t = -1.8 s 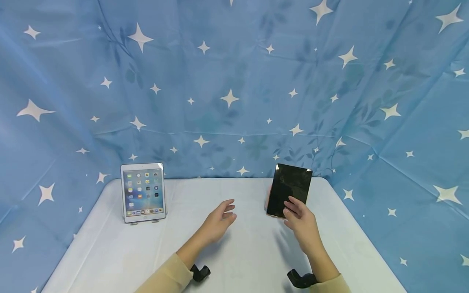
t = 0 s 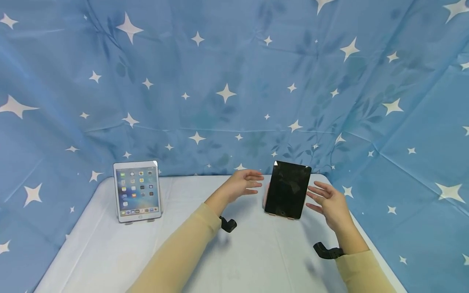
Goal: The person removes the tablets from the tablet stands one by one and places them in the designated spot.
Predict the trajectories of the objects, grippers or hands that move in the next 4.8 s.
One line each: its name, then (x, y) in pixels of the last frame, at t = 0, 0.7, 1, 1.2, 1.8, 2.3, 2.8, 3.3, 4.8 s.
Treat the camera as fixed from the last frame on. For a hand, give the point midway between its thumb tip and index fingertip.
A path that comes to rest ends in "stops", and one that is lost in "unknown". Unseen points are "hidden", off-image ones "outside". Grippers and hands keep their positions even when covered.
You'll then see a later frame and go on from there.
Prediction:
black tablet: (287, 190) (287, 190) (287, 190) (287, 190) (287, 190) (288, 189) (289, 191) (288, 191) (286, 210)
left hand: (264, 179) (269, 170) (272, 168) (274, 167) (275, 168) (278, 167) (281, 167) (280, 166) (277, 181)
right hand: (318, 189) (321, 181) (320, 179) (319, 178) (317, 176) (315, 175) (314, 176) (312, 176) (310, 191)

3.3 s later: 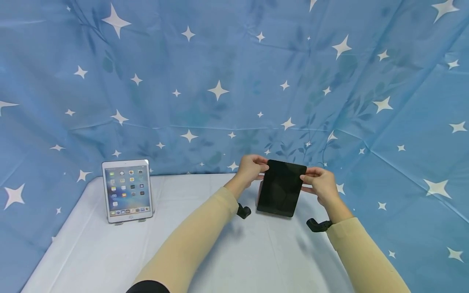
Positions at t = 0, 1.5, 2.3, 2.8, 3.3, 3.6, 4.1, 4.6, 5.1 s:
black tablet: (281, 189) (279, 208) (279, 219) (279, 225) (279, 231) (279, 235) (277, 240) (274, 243) (273, 247)
left hand: (273, 164) (270, 179) (267, 190) (266, 196) (266, 202) (265, 205) (263, 210) (259, 214) (257, 218)
right hand: (305, 174) (303, 189) (301, 198) (301, 203) (301, 208) (300, 212) (298, 216) (294, 220) (291, 224)

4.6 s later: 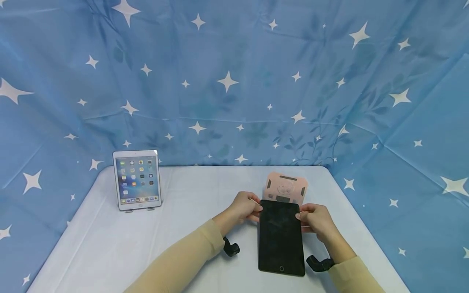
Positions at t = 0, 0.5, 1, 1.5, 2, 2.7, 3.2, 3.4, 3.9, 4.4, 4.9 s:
black tablet: (281, 237) (280, 239) (280, 240) (279, 241) (278, 243) (277, 244) stops
left hand: (266, 208) (264, 211) (263, 214) (261, 215) (258, 215) (256, 214) (254, 212) (253, 210) (245, 204) (226, 194) (202, 192)
right hand: (301, 215) (298, 218) (297, 218) (297, 220) (297, 221) (299, 221) (299, 220) (299, 219) (290, 211) (272, 199) (254, 193)

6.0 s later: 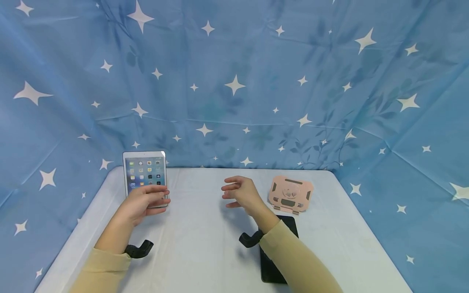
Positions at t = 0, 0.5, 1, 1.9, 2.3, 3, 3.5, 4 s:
left hand: (168, 191) (151, 190) (136, 186) (121, 176) (119, 171) (120, 161) (124, 159) (124, 160)
right hand: (227, 187) (215, 186) (205, 185) (183, 178) (174, 176) (172, 167) (169, 164) (165, 164)

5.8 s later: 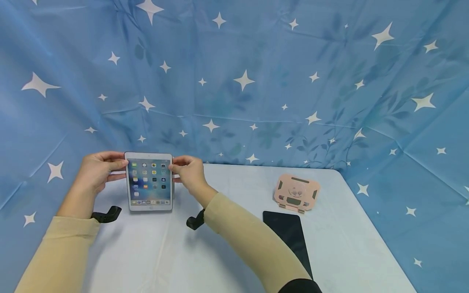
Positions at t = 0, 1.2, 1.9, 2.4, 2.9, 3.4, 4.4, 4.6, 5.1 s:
white tablet with app icons: (149, 181) (153, 195) (154, 203) (157, 208) (158, 213) (158, 217) (158, 227) (159, 230) (160, 233)
left hand: (130, 158) (137, 167) (139, 175) (141, 178) (143, 183) (144, 189) (145, 199) (145, 201) (147, 206)
right hand: (171, 164) (175, 171) (177, 179) (180, 183) (181, 187) (182, 192) (183, 202) (184, 204) (185, 209)

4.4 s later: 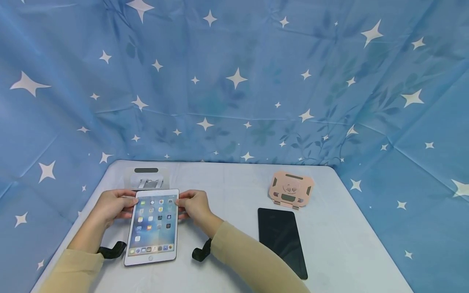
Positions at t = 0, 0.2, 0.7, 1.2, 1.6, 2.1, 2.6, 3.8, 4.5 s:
white tablet with app icons: (153, 226) (154, 229) (155, 232) (154, 235) (155, 238) stops
left hand: (139, 198) (140, 200) (142, 205) (142, 208) (142, 210) (143, 213) (143, 214) (138, 213) (135, 212)
right hand: (178, 201) (179, 203) (180, 207) (179, 210) (180, 213) (181, 215) (183, 216) (187, 217) (192, 216)

